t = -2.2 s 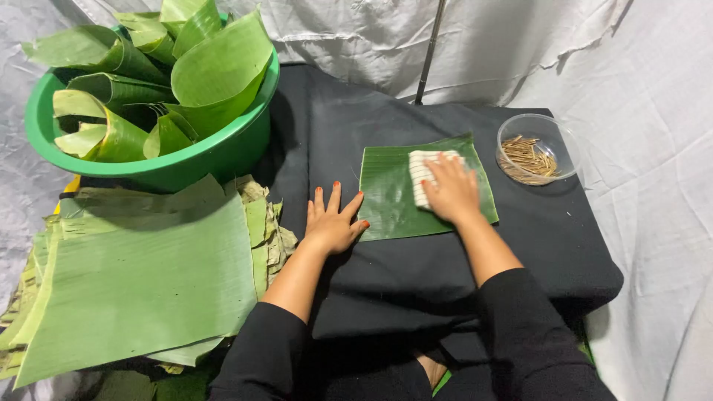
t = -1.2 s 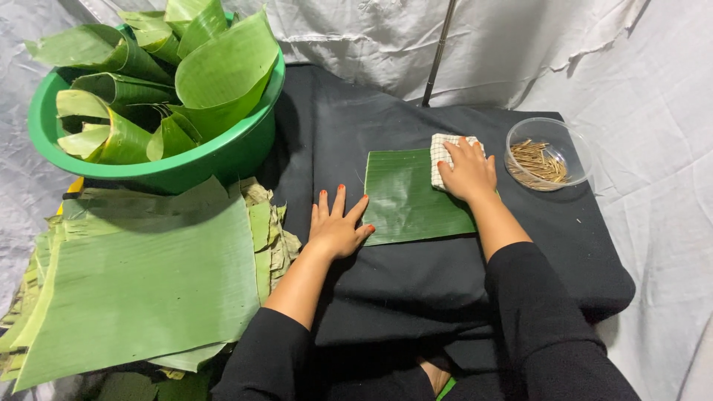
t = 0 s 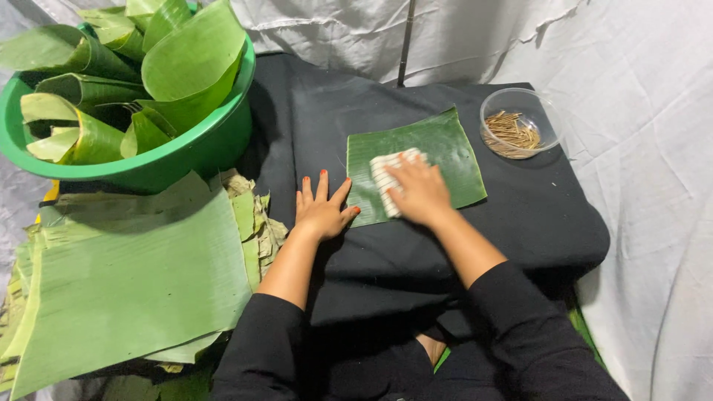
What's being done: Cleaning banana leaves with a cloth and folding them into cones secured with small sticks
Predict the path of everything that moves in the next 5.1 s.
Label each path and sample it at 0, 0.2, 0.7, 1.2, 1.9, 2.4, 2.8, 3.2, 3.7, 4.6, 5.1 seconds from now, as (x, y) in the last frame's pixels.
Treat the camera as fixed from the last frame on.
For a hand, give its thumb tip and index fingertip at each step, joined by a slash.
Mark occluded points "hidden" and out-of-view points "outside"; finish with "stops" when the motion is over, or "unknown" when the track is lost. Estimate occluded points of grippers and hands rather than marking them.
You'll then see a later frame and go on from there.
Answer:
dark green banana leaf piece: (414, 165) (414, 165) (414, 165) (414, 165) (414, 165) (414, 165) (413, 166) (414, 165) (423, 173) (414, 208) (406, 207)
white checked cloth: (398, 180) (393, 191) (452, 187) (443, 193) (536, 198) stops
left hand: (355, 206)/(347, 181) (354, 207)/(346, 180) (355, 207)/(346, 180) (355, 207)/(347, 182) (357, 209)/(348, 182) (356, 228)/(360, 200) (360, 233)/(359, 196) (358, 224)/(359, 200) (347, 191)/(353, 188) (350, 190)/(329, 162) (342, 192)/(330, 164)
right hand: (390, 189)/(385, 167) (386, 202)/(380, 179) (440, 194)/(441, 172) (430, 204)/(427, 180) (517, 204)/(518, 180) (490, 201)/(487, 184) (479, 194)/(478, 187) (483, 185)/(482, 182) (501, 178)/(500, 177) (471, 156)/(473, 148) (460, 172)/(460, 154)

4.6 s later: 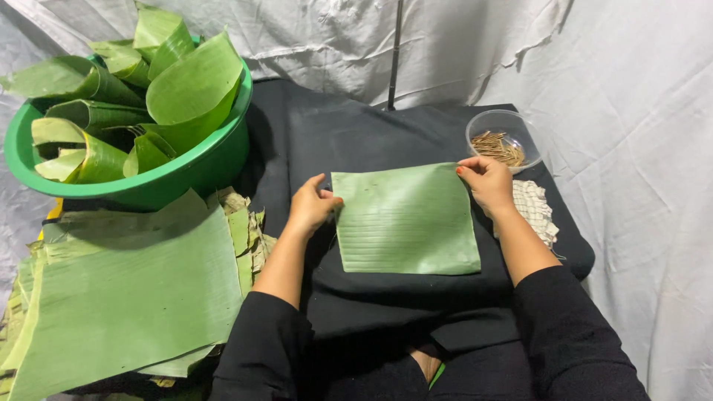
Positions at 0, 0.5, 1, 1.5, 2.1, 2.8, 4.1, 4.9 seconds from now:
dark green banana leaf piece: (404, 219) (398, 221) (391, 226) (390, 229) (391, 222) (392, 221) (392, 201) (395, 197)
left hand: (343, 204)/(324, 178) (336, 206)/(325, 180) (324, 186)/(319, 169) (314, 187)/(326, 180) (322, 186)/(318, 174) (334, 207)/(334, 183) (351, 208)/(333, 191) (347, 206)/(344, 204)
right hand: (458, 171)/(460, 163) (449, 186)/(448, 169) (438, 187)/(434, 172) (474, 161)/(456, 162) (469, 165)/(434, 178) (430, 188)/(435, 179) (410, 211)/(401, 195) (406, 237)/(399, 215)

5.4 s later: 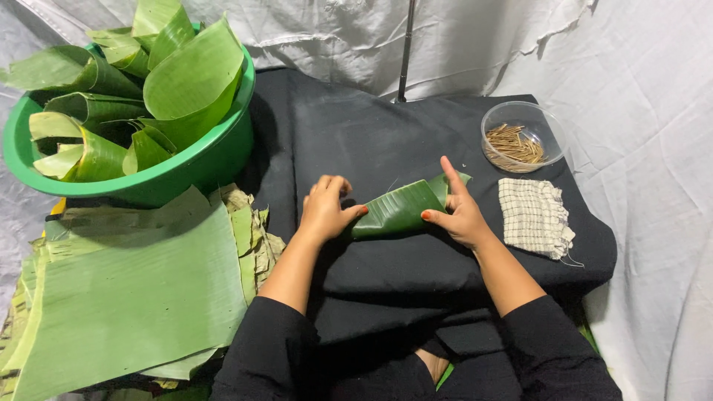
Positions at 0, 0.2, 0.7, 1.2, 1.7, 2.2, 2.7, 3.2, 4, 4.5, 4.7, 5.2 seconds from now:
dark green banana leaf piece: (403, 208) (402, 205) (402, 201) (403, 198) (408, 198) (408, 199) (406, 182) (405, 200) (403, 203) (404, 201) stops
left hand: (361, 211)/(348, 193) (374, 209)/(379, 192) (381, 232)/(378, 186) (386, 232)/(379, 181) (384, 226)/(380, 184) (389, 244)/(383, 209) (376, 192)/(398, 170) (382, 241)/(383, 208) (405, 256)/(397, 224) (386, 214)/(400, 220) (387, 209)/(396, 216) (383, 264)/(393, 186)
right hand: (423, 214)/(444, 154) (423, 211)/(445, 156) (422, 205)/(452, 155) (423, 197)/(425, 196) (431, 200)/(435, 203) (429, 215)/(431, 209) (436, 195)/(437, 188) (422, 206)/(422, 200) (413, 195)/(410, 198) (419, 195)/(413, 192) (421, 193)/(416, 190) (434, 190)/(426, 185)

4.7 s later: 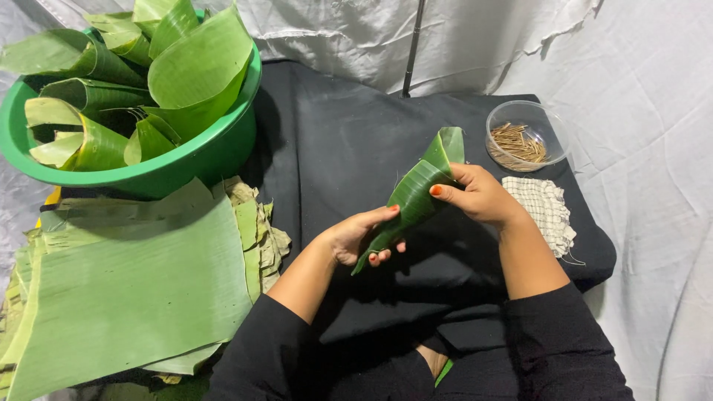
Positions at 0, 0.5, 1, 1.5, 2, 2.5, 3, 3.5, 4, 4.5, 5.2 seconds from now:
dark green banana leaf piece: (412, 198) (417, 197) (425, 193) (426, 190) (433, 181) (425, 180) (421, 179) (408, 152) (432, 104) (465, 99) (473, 94)
left hand: (394, 206)/(402, 214) (390, 262)/(401, 183) (396, 241)/(406, 193) (395, 245)/(398, 196) (398, 225)/(396, 198) (396, 231)/(402, 206) (396, 227)/(401, 197) (391, 211)/(384, 178) (434, 162)/(418, 139) (470, 154)/(450, 132) (477, 150)/(458, 128)
right hand: (430, 191)/(424, 187) (443, 188)/(434, 183) (451, 185)/(442, 182) (454, 182)/(448, 180) (460, 174)/(450, 170) (437, 162)/(440, 160) (425, 155)/(436, 146) (472, 120)/(476, 104) (540, 130)/(543, 123) (514, 140)/(513, 141) (517, 137)/(517, 137)

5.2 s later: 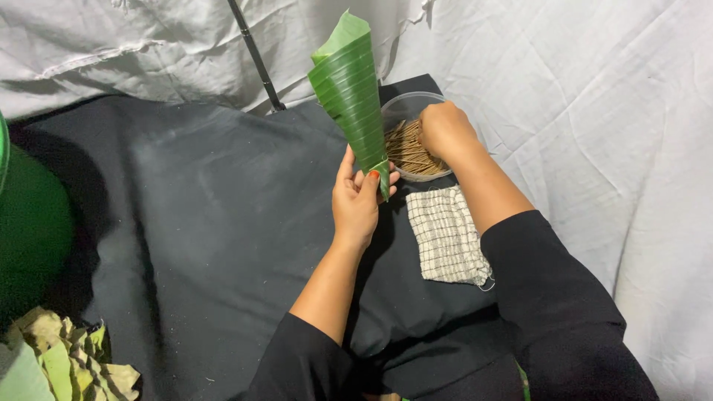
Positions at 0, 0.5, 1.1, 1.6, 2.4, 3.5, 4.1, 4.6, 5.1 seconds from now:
dark green banana leaf piece: (354, 100) (353, 99) (352, 101) (350, 99) (355, 100) (346, 96) (351, 93) (354, 89) (366, 85)
right hand: (425, 136)/(426, 135) (423, 130)/(423, 133) (425, 133)/(427, 132) (423, 131)/(420, 128) (428, 131)/(430, 132) (400, 159)/(397, 164) (398, 161)/(397, 167) (388, 163)/(385, 168) (396, 161)/(389, 167)

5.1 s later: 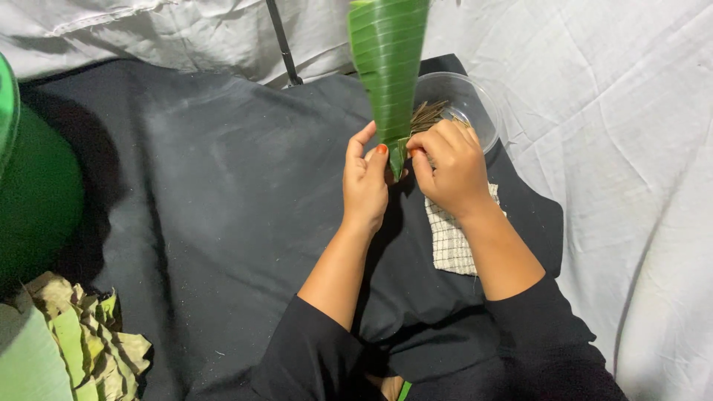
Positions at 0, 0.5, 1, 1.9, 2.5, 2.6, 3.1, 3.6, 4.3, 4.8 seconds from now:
dark green banana leaf piece: (389, 65) (378, 70) (377, 68) (386, 63) (390, 64) (391, 64) (390, 63) (392, 66) (435, 73) (477, 85)
small wooden stick: (405, 141) (407, 139) (404, 140) (396, 139) (395, 140) (395, 140) (394, 138) (398, 141) (414, 163) hidden
left hand: (382, 148)/(376, 124) (389, 151)/(369, 130) (391, 152)/(373, 132) (383, 146)/(372, 138) (388, 148)/(382, 138) (388, 149)/(381, 140) (391, 146)/(383, 139) (391, 149)/(383, 140) (383, 144)/(417, 154) (408, 158)/(419, 164)
right hand: (416, 143)/(409, 149) (417, 141)/(410, 146) (414, 147)/(408, 150) (401, 149)/(402, 150) (401, 148)/(404, 149) (399, 149)/(404, 150) (399, 148)/(402, 146) (410, 149)/(426, 140) (423, 143)/(457, 85) (483, 126)/(443, 88)

